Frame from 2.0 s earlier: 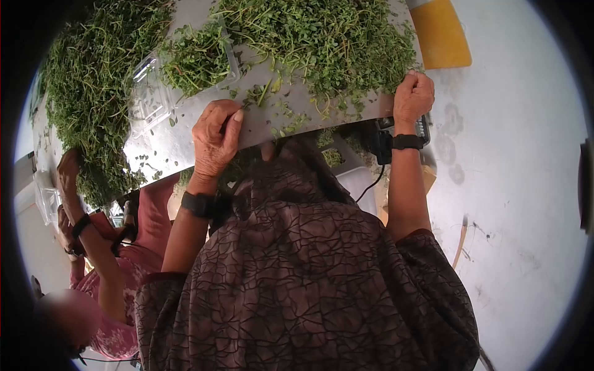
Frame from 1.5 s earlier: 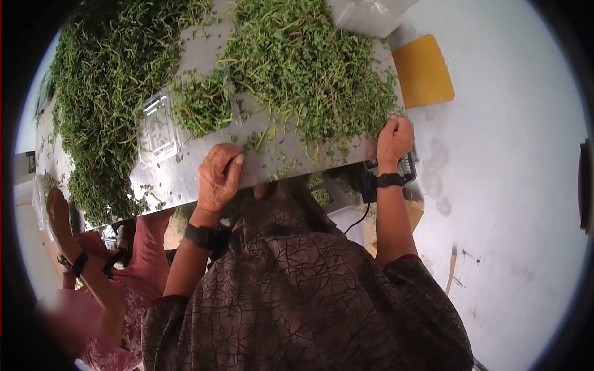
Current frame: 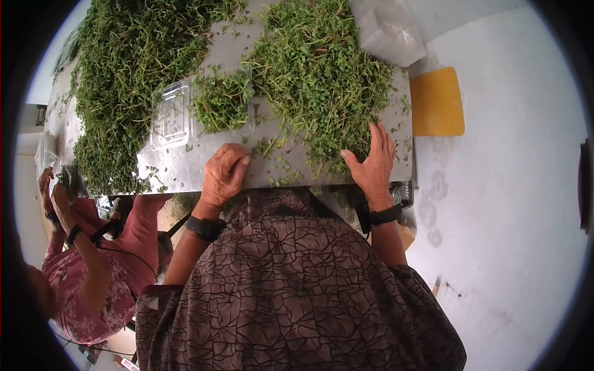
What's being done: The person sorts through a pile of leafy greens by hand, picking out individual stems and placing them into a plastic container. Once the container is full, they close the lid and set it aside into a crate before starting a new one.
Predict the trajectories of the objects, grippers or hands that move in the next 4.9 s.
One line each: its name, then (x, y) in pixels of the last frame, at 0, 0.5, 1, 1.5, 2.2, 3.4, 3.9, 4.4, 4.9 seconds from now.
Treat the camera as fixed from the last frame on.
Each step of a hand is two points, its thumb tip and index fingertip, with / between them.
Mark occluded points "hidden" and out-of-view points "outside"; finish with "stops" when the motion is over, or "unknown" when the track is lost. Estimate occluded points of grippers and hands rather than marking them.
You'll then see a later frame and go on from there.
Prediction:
small bunch of leafy sprigs: hidden hidden hidden hidden hidden (290, 138) (238, 158) stops
left hand: (244, 160)/(243, 155) (245, 158)/(244, 155) (245, 158)/(244, 155) (246, 158)/(244, 154) (243, 158)/(243, 154) (290, 136)/(306, 145) (249, 154)/(247, 161) stops
right hand: (347, 150)/(369, 128) (359, 172)/(363, 162) (359, 189)/(368, 181) (369, 156)/(376, 149) (386, 138)/(385, 128) (297, 171)/(305, 161) (369, 170)/(371, 153) (317, 180)/(317, 164) (360, 155)/(364, 140)

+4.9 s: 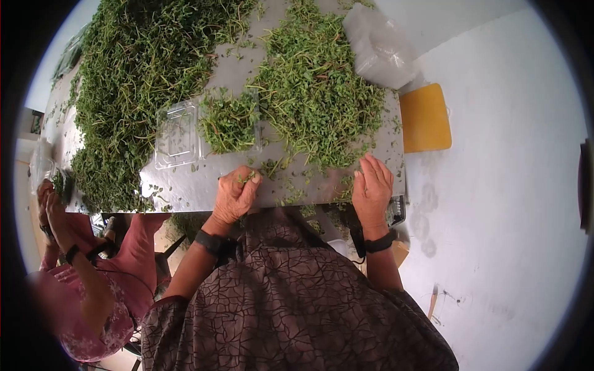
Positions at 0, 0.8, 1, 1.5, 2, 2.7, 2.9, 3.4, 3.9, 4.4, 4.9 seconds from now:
small bunch of leafy sprigs: (248, 177) (247, 173) (247, 173) (245, 172) (246, 172) (247, 171) (246, 173) (246, 171) (245, 171) (228, 127) (309, 126)
smaller pile of leafy greens: (320, 93) (320, 93) (320, 93) (310, 89) (322, 114) (318, 92) stops
left hand: (256, 176)/(254, 181) (253, 171)/(249, 180) (256, 176)/(252, 180) (253, 172)/(250, 179) (255, 176)/(252, 177) (254, 170)/(251, 179) (254, 170)/(250, 178) (252, 172)/(249, 176) (254, 168)/(251, 178) (228, 130)/(248, 142) (310, 124)/(321, 121)
right hand: (359, 174)/(362, 160) (365, 69)/(366, 54) (350, 68)/(359, 47) (317, 83)/(312, 52) (347, 86)/(337, 74) (372, 75)/(371, 67) (361, 68)/(363, 58) (323, 72)/(332, 69) (375, 53)/(375, 58) (380, 84)/(372, 85) (326, 125)/(320, 113)

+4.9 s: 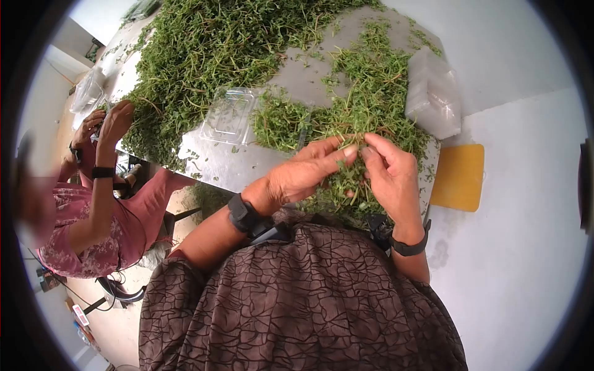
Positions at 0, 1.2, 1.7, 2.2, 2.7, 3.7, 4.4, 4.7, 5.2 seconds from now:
small bunch of leafy sprigs: (349, 148) (295, 168) (296, 185) (309, 190) (314, 184) (314, 159) (314, 175) (315, 186) (312, 182)
left hand: (350, 146)/(361, 147) (312, 175)/(316, 183) (314, 196)/(328, 192) (321, 194)/(328, 197) (327, 193)/(335, 190) (324, 162)/(334, 166) (322, 185)/(323, 194) (316, 205)/(324, 205) (308, 186)/(321, 189)
right hand: (364, 152)/(362, 140) (345, 181)/(346, 144) (344, 197)/(345, 188) (346, 197)/(344, 188) (343, 191)/(345, 192) (373, 163)/(363, 162) (342, 175)/(339, 160) (331, 190)/(322, 179) (339, 182)/(335, 176)

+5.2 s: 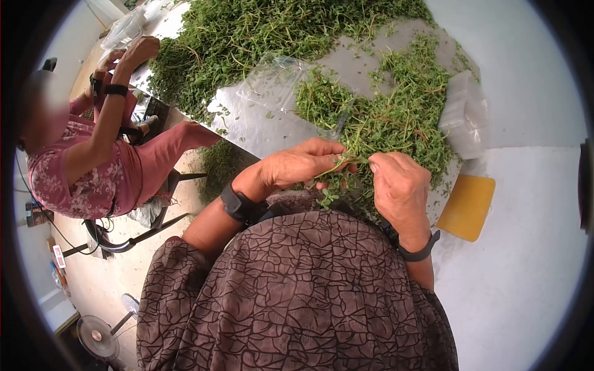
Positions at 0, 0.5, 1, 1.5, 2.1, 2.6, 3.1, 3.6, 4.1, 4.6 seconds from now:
clear plastic clamshell container: (300, 94) (300, 94) (300, 94) (300, 94) (300, 94) (300, 94) (300, 94) (300, 94) (300, 98) (289, 105)
small bunch of leafy sprigs: (345, 164) (348, 170) (347, 164) (356, 152) (317, 96) (325, 93) (325, 93) (325, 93) hidden hidden
left hand: (349, 162)/(357, 170) (351, 166)/(344, 178) (349, 159)/(349, 172) (368, 148)/(360, 160) (336, 82)/(346, 92) (319, 81)/(316, 79) (308, 123)/(313, 100) (300, 130)/(304, 109) (296, 140)/(306, 123) (308, 150)/(314, 117)
right hand: (377, 167)/(376, 160) (369, 171)/(371, 166) (364, 166)/(370, 160) (376, 151)/(378, 148) (406, 103)/(398, 103) (359, 100)/(351, 97) (347, 120)/(349, 111) (345, 127)/(342, 113) (335, 142)/(333, 131) (336, 142)/(330, 124)

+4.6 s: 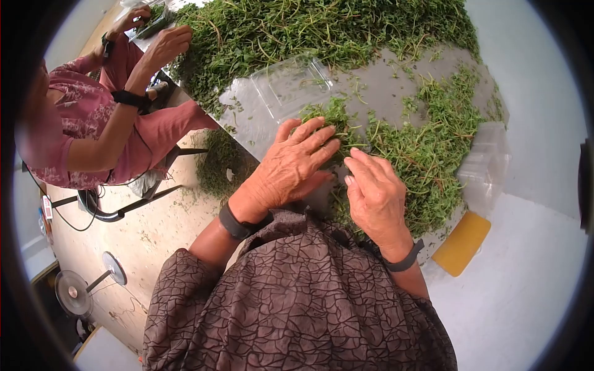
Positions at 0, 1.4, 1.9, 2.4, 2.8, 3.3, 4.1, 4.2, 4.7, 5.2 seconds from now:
forked green stem: hidden hidden hidden hidden hidden hidden (467, 185) (460, 195) (402, 205) (391, 212)
left hand: (322, 176)/(337, 144) (314, 167)/(317, 155) (316, 176)/(320, 154) (329, 176)/(325, 129) (317, 153)/(328, 128) (317, 171)/(330, 152) (299, 153)/(313, 142) (303, 152)/(317, 142) (376, 182)/(414, 175) (369, 217)/(369, 211)
right hand: (353, 178)/(353, 159) (355, 152)/(355, 128) (348, 145)/(350, 134) (391, 160)/(396, 145) (388, 185)/(391, 172) (407, 201)/(410, 193) (456, 191)/(448, 198) (457, 195)/(447, 196) (405, 204)/(402, 206) (395, 218)/(389, 215)

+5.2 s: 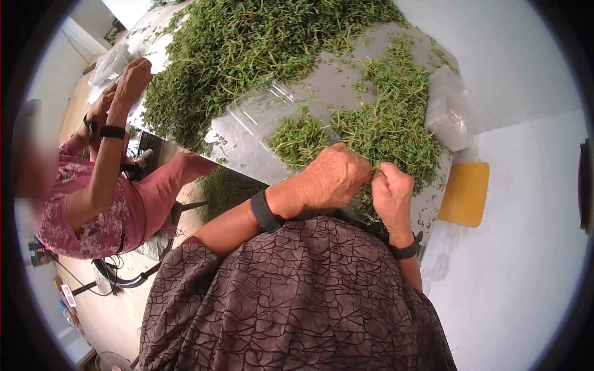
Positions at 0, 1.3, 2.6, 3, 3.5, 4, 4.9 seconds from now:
forked green stem: (374, 171) (301, 132) hidden hidden hidden hidden hidden
left hand: (357, 182)/(355, 177) (275, 130)/(282, 136) (308, 149)/(306, 145) (297, 154)/(304, 142) (284, 181)/(295, 166) (284, 182)/(293, 160) (294, 185)/(305, 165)
right hand: (380, 175)/(374, 175) (326, 138)/(319, 147) (355, 138)/(360, 143) (377, 137)/(382, 131) (331, 158)/(330, 145) (338, 161)/(335, 144) (321, 171)/(314, 154)

